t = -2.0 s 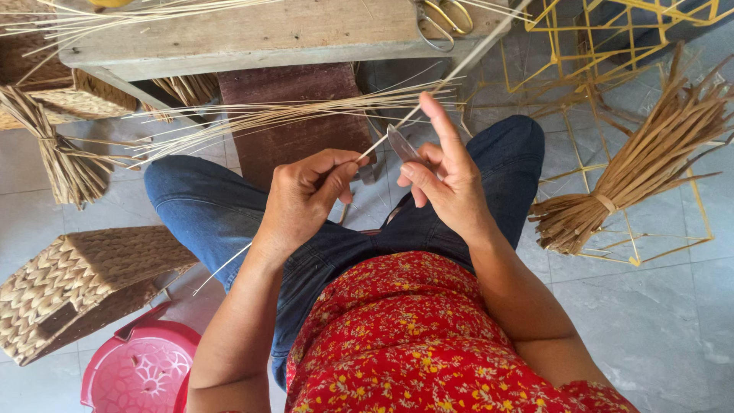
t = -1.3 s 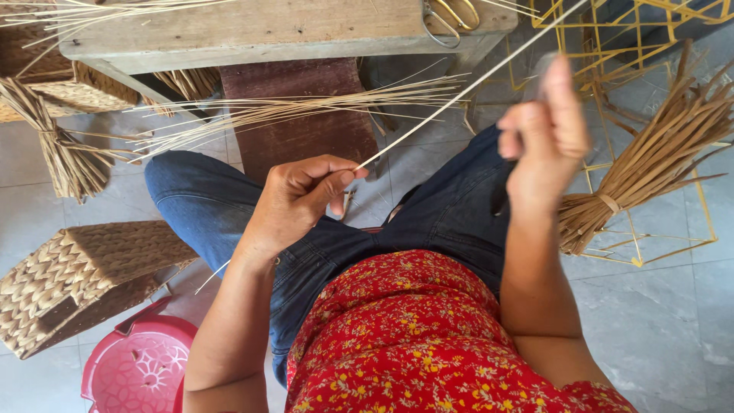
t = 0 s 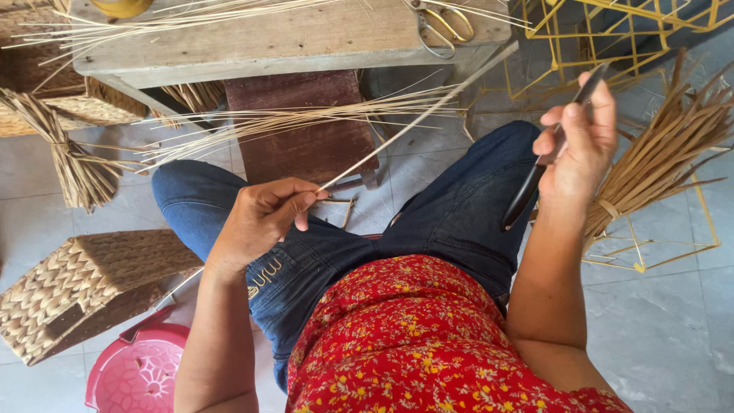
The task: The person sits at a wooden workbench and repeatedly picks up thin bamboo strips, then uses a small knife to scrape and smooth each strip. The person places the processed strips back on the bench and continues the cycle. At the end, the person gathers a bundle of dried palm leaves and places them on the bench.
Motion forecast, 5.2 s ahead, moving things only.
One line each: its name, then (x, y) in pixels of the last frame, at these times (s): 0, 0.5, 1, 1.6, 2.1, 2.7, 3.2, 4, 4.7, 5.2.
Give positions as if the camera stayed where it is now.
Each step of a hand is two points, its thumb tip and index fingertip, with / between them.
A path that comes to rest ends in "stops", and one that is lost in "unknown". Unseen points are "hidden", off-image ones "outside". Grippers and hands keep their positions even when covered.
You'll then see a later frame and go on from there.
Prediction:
thin bamboo strip: (342, 177) (343, 188) (331, 189) (352, 187) (348, 185) (246, 117) (285, 110) hidden hidden hidden
black-handled knife: (553, 147) (469, 167) (520, 158) (447, 184) (438, 183) (484, 162) (436, 178) (400, 187) (384, 171) (327, 150)
left hand: (309, 195)/(323, 195) (317, 203)/(328, 203) (306, 203)/(319, 204) (328, 200)/(338, 199) (335, 197)/(339, 193) (234, 129)/(233, 129) (304, 100)/(305, 98) (308, 111)/(304, 95) (326, 111)/(326, 103) (319, 117)/(334, 129)
right hand: (572, 98)/(589, 70) (460, 133)/(455, 113) (533, 114)/(534, 93) (434, 157)/(423, 134) (421, 156)/(414, 135) (497, 120)/(497, 108) (438, 148)/(433, 141) (395, 176)/(380, 174) (386, 168)/(377, 166) (333, 154)/(329, 156)

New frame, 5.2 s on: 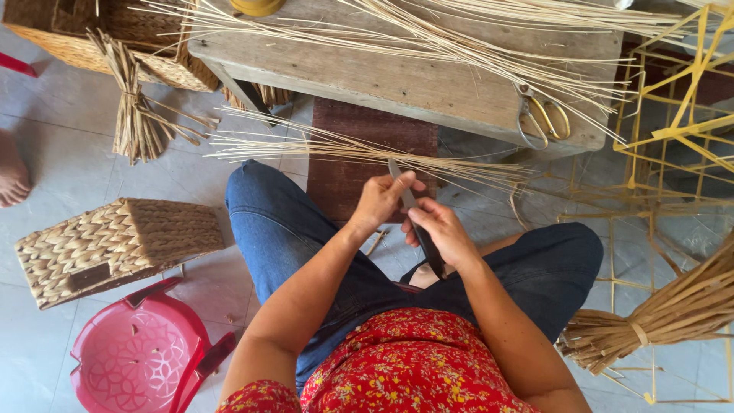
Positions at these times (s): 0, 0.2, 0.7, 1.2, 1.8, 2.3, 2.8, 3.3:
black-handled knife: (414, 216) (394, 190) (450, 109) (457, 88) stops
gold-handled scissors: (537, 108) (537, 108) (537, 108) (537, 108) (532, 111) (532, 111) (549, 136) (537, 137)
left hand: (409, 176)/(416, 186) (383, 156)/(395, 169) (399, 171)/(401, 162) (404, 175)/(406, 169) (405, 180)/(408, 174) (404, 179)/(406, 173) stops
right hand: (411, 213)/(405, 211) (401, 227)/(406, 206) (450, 134)/(463, 109) (464, 110)/(471, 92) (541, 132)/(551, 114) (541, 130)/(549, 111) (550, 147)/(551, 127) (532, 147)/(538, 132)

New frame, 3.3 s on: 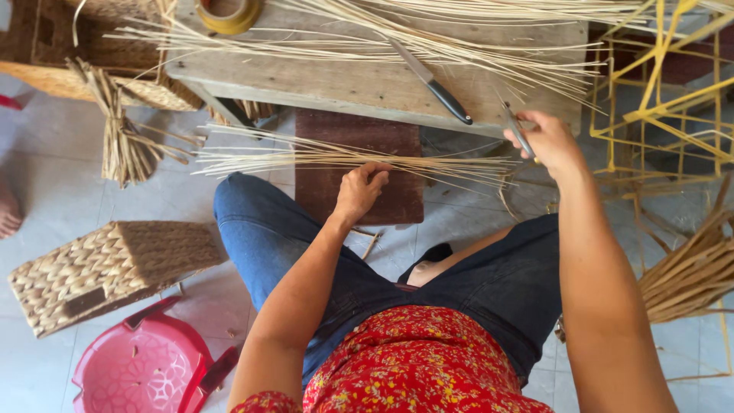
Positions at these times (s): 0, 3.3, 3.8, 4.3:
gold-handled scissors: (515, 126) outside outside (336, 6)
right hand: (511, 137)/(515, 122) (352, 47)/(358, 9) (356, 46)/(364, 14) (353, 49)/(360, 16)

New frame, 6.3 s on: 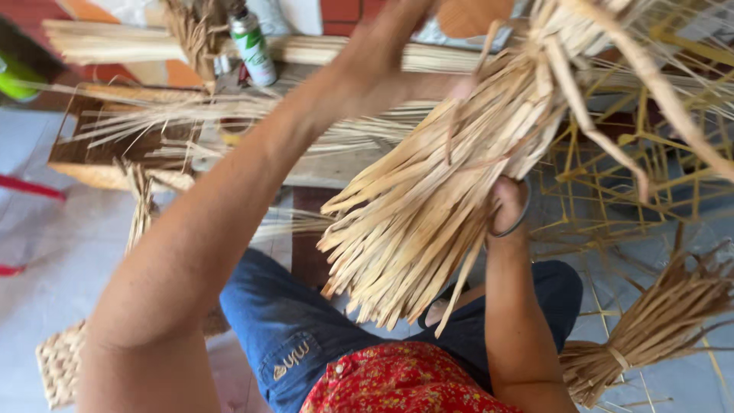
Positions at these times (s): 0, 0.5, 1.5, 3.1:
gold-handled scissors: (516, 209) (496, 224) hidden (523, 227)
large bundle of dried palm leaves: (499, 115) (476, 137) (498, 215) (520, 161)
left hand: (449, 118)/(432, 18) (432, 215)/(429, 170) (176, 65)/(146, 57) unknown
right hand: (501, 181)/(492, 146) (482, 204)/(470, 186) (506, 172)/(505, 144) (523, 187)/(524, 161)

